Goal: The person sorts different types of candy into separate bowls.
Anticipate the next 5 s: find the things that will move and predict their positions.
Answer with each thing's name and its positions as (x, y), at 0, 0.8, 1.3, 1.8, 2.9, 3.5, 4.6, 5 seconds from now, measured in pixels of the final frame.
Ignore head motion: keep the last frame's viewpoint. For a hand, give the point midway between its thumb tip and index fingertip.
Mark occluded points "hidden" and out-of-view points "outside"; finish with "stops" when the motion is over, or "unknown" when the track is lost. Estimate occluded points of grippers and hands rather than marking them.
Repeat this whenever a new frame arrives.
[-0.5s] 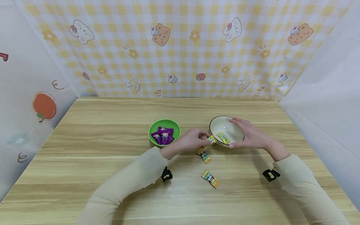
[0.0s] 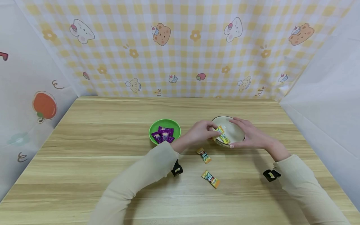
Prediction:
orange and yellow wrapped candy: (204, 156) (204, 156) (204, 156) (204, 156) (205, 156) (205, 156) (205, 153) (210, 146)
left hand: (219, 133) (223, 130) (215, 127) (204, 136) (204, 155) (203, 159) (205, 155) (209, 148)

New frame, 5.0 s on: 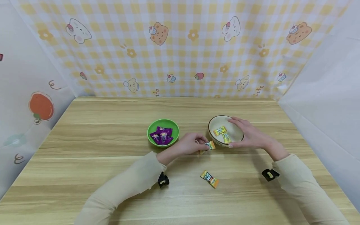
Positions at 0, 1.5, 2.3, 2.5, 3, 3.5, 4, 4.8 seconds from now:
orange and yellow wrapped candy: (208, 146) (221, 135) stops
left hand: (207, 148) (219, 130) (209, 150) (208, 157) (209, 168) (210, 178) stops

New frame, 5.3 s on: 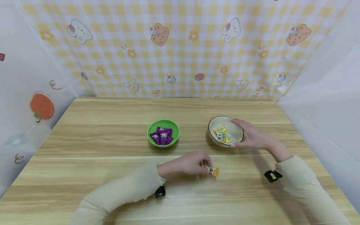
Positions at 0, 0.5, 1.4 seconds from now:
orange and yellow wrapped candy: (211, 171) (213, 154) (221, 133)
left hand: (208, 173) (211, 157) (219, 137)

